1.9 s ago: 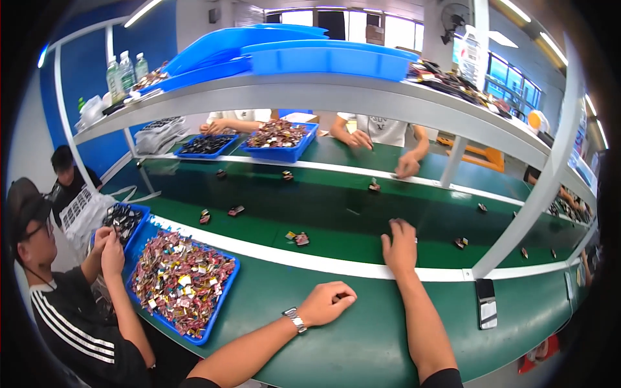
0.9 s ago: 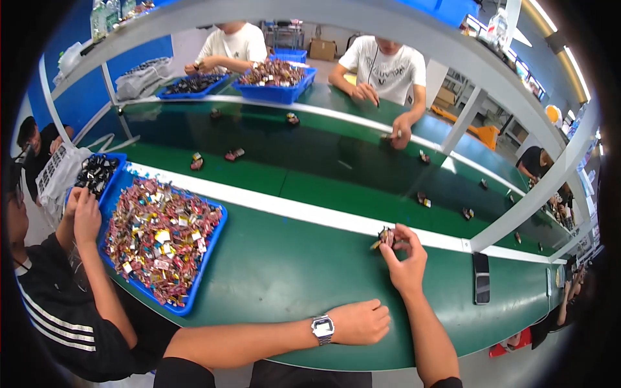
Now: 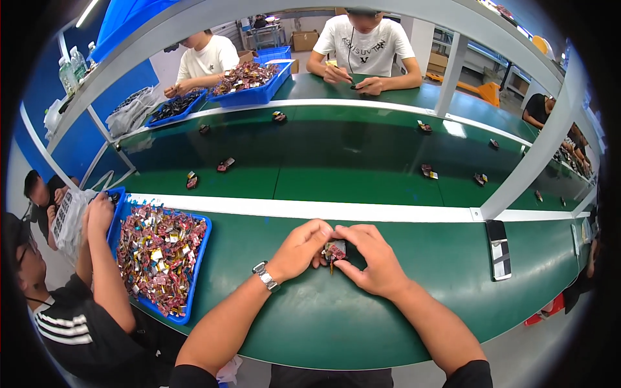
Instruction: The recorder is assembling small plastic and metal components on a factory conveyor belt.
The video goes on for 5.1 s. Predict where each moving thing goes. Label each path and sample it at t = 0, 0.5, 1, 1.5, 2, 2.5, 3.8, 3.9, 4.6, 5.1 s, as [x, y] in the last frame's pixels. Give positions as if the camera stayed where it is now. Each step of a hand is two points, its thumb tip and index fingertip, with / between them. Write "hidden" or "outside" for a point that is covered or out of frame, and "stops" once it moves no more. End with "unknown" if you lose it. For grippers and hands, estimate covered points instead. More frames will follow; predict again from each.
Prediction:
small black component with pink circuit board: [333, 252] [343, 249] [343, 246] [345, 246] [345, 246] [345, 245] [338, 242] [337, 241] [340, 239] [329, 239]
left hand: [328, 229]/[332, 239] [327, 240]/[338, 227] [331, 246]/[343, 232] [334, 253]/[343, 234] [329, 246]/[336, 233] [328, 244]/[336, 232] [324, 239]/[327, 227] [324, 239]/[328, 227] [329, 240]/[337, 228] [320, 239]/[324, 227]
right hand: [341, 261]/[339, 227] [345, 254]/[343, 241] [347, 257]/[348, 249] [346, 253]/[348, 247] [342, 253]/[343, 247] [338, 252]/[336, 244] [333, 252]/[329, 240] [331, 250]/[328, 239] [342, 248]/[344, 240] [332, 246]/[335, 241]

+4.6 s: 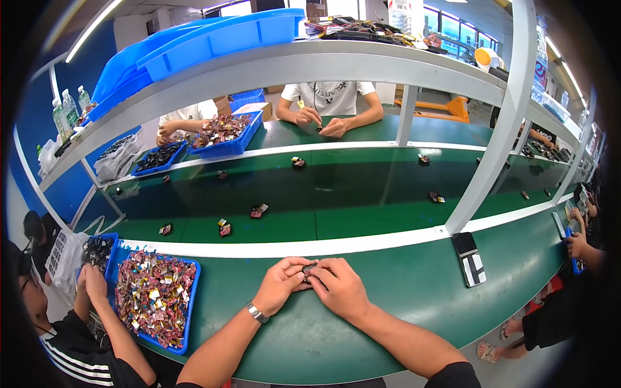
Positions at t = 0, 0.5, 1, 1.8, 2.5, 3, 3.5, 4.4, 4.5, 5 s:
small black component with pink circuit board: [310, 272] [307, 273] [322, 277] [311, 272] [316, 273] [317, 272] [302, 257] [394, 209] stops
small black component with pink circuit board: [258, 210] [258, 210] [258, 210] [258, 210] [258, 210] [258, 210] [258, 210] [312, 207] [318, 210] [335, 294]
left hand: [303, 273]/[309, 262] [295, 273]/[298, 262] [298, 270]/[301, 263] [307, 278]/[310, 262] [311, 278]/[315, 263] [300, 276]/[303, 262] [288, 269]/[286, 249] [326, 280]/[324, 278] [317, 271]/[318, 272] [296, 266]/[307, 267]
right hand: [314, 279]/[314, 272] [305, 278]/[307, 274] [310, 273]/[312, 264] [314, 276]/[315, 269] [320, 280]/[320, 271] [313, 277]/[312, 269] [298, 273]/[298, 258] [321, 208]/[334, 198] [326, 213]/[336, 203] [316, 289]/[308, 256]

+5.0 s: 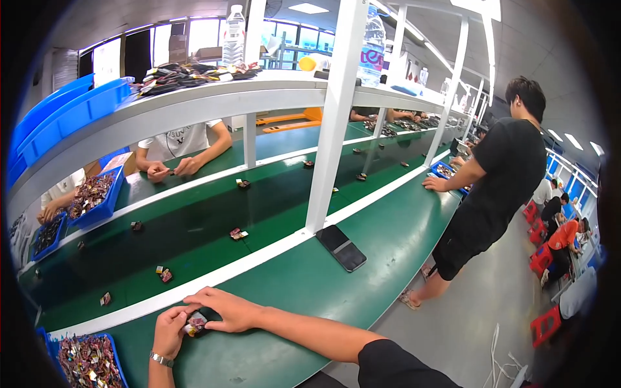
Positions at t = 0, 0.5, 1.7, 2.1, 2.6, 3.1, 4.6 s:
small black component with pink circuit board: [196, 323] [202, 315] [178, 313] [177, 314] [174, 315] [167, 318] [150, 322]
left hand: [183, 311]/[193, 309] [183, 316]/[183, 301] [207, 323]/[204, 304] [199, 320]/[200, 305] [195, 317]/[196, 306] stops
right hand: [208, 325]/[186, 299] [206, 320]/[194, 314] [214, 319]/[211, 315] [210, 322]/[205, 316] [205, 319]/[198, 313] [202, 320]/[193, 314] [202, 314]/[194, 309]

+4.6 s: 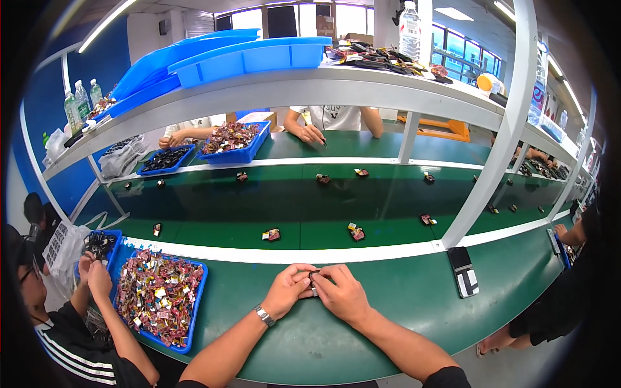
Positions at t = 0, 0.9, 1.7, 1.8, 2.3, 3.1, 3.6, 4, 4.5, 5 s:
small black component with pink circuit board: [313, 283] [354, 249] [425, 229] stops
small black component with pink circuit board: [356, 232] [356, 232] [332, 265] [312, 292] [312, 289] [316, 289] [315, 286] [312, 288] [309, 290] [311, 283]
left hand: [308, 279]/[313, 271] [302, 275]/[304, 259] [303, 271]/[310, 268] [304, 269]/[317, 271] [310, 277]/[319, 271] [311, 287]/[319, 273] [310, 285]/[317, 273] [307, 281]/[314, 272] stops
right hand: [319, 284]/[316, 276] [345, 245]/[347, 237] [340, 269]/[350, 245] [325, 292]/[326, 263] [325, 293]/[320, 283] [320, 289]/[320, 285] [318, 292]/[317, 287] [315, 288]/[313, 282] stops

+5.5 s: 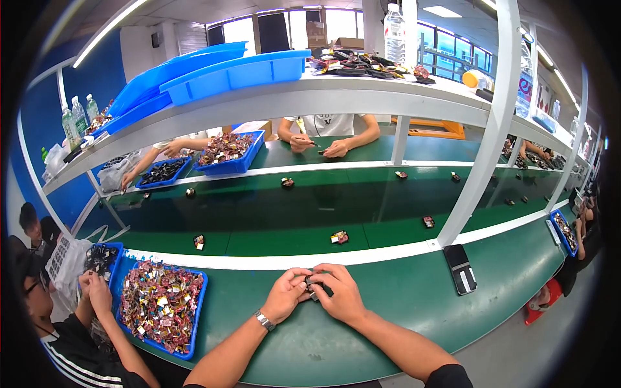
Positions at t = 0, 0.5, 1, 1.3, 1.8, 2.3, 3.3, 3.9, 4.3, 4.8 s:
small black component with pink circuit board: [311, 286] [307, 285] [311, 280] [302, 276] [339, 238] [372, 234] stops
small black component with pink circuit board: [340, 237] [340, 237] [340, 237] [340, 237] [340, 237] [373, 234] [387, 227] [386, 221] [385, 217] [338, 251]
left hand: [306, 283]/[309, 274] [306, 284]/[310, 275] [307, 284]/[310, 274] [301, 279]/[304, 267] [302, 283]/[306, 276] [312, 291]/[315, 291] [333, 322]/[323, 321] [335, 339]/[330, 335] [322, 271]/[310, 280] [301, 258]/[304, 261]
right hand: [315, 287]/[314, 279] [314, 287]/[313, 281] [312, 286]/[313, 279] [310, 285]/[310, 269] [319, 241]/[326, 224] [365, 244]/[380, 223] [383, 231]/[389, 219] [381, 226]/[390, 212] [379, 223]/[388, 209] [348, 260]/[342, 232]

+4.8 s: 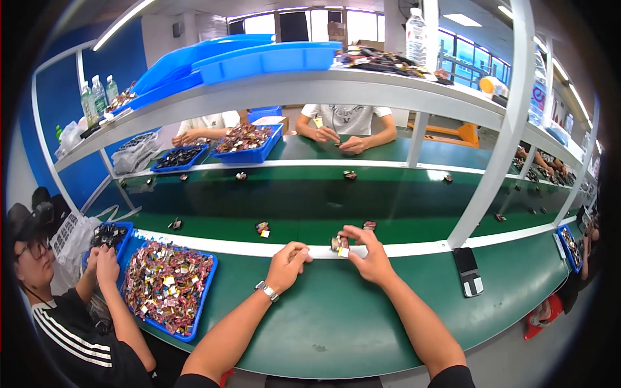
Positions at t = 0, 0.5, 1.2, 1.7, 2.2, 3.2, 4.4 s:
small black component with pink circuit board: [341, 244] [324, 266] [325, 270] [326, 271] [325, 272] [322, 271] [319, 269]
left hand: [305, 250]/[308, 253] [316, 263]/[325, 253] [318, 268]/[325, 260] [318, 276]/[327, 262] [318, 272]/[324, 262] [312, 268]/[318, 262] [314, 267]/[318, 260]
right hand: [350, 255]/[347, 228] [330, 274]/[327, 257] [328, 279]/[327, 271] [328, 276]/[327, 272] [326, 277]/[325, 272] [321, 276]/[319, 269] [324, 273]/[323, 266]

